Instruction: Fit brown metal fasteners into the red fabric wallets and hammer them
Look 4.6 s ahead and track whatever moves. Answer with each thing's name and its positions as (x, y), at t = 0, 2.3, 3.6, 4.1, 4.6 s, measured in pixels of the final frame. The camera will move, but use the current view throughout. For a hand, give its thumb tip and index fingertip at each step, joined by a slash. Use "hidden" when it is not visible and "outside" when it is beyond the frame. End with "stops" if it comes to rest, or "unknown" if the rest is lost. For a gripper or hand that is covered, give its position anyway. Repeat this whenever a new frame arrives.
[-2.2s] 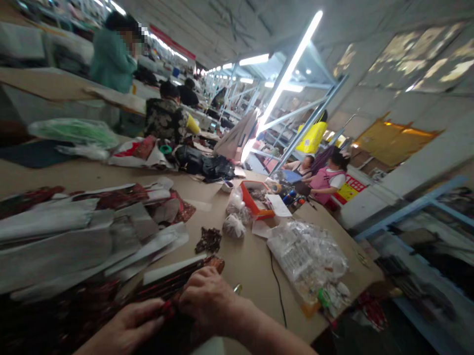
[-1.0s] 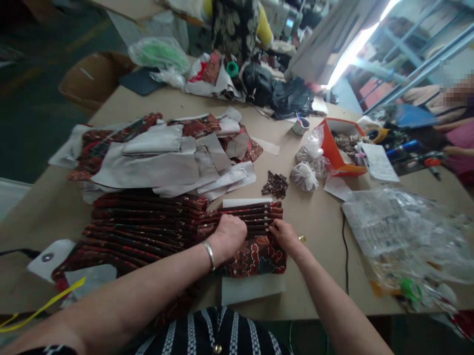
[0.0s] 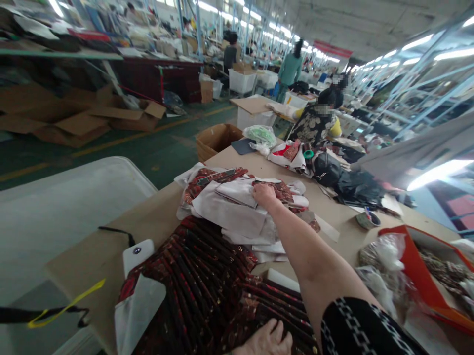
red patterned fabric wallet: (237, 197) outside (258, 348) (270, 320) (264, 323)
right hand: (255, 193)/(255, 192) outside outside (320, 349)/(309, 343) outside/(319, 348)

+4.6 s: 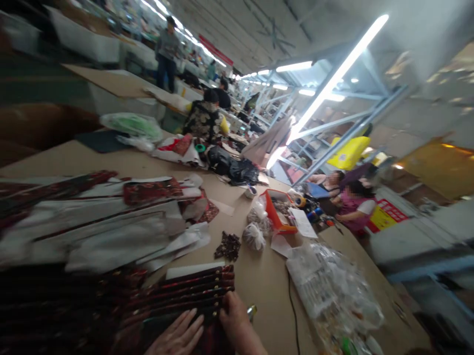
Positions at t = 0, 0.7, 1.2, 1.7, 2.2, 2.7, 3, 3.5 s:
red patterned fabric wallet: (194, 332) (204, 339) (204, 339) (204, 339) (204, 339) (204, 339) hidden hidden
red patterned fabric wallet: (115, 242) (115, 242) (126, 246) (159, 291) outside outside outside outside
left hand: (191, 350)/(208, 333) (200, 345)/(207, 338) outside/(202, 343) (133, 322)/(153, 297) (161, 341)/(165, 336) outside (191, 344)/(187, 340) (189, 342)/(189, 333)
right hand: (226, 311)/(222, 307) (146, 210)/(138, 205) (134, 224)/(134, 228) unknown

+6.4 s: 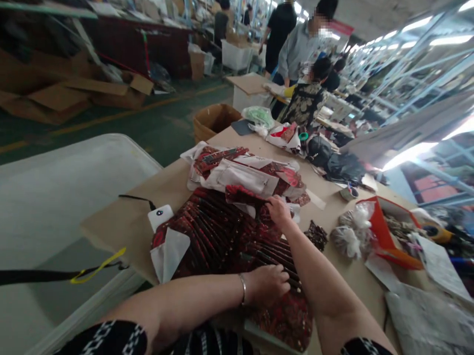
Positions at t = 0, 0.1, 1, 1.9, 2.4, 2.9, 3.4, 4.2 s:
red patterned fabric wallet: (248, 200) (257, 201) (295, 333) (278, 306) (264, 259) stops
red patterned fabric wallet: (243, 178) (243, 178) (243, 178) (243, 178) (243, 178) (242, 175) (280, 233) (304, 352)
right hand: (267, 204)/(266, 203) (277, 200)/(275, 200) (321, 342)/(316, 336) (304, 296)/(303, 308) (269, 190)/(265, 188) (260, 173)/(259, 173) (292, 242)/(283, 235) (328, 338)/(324, 337)

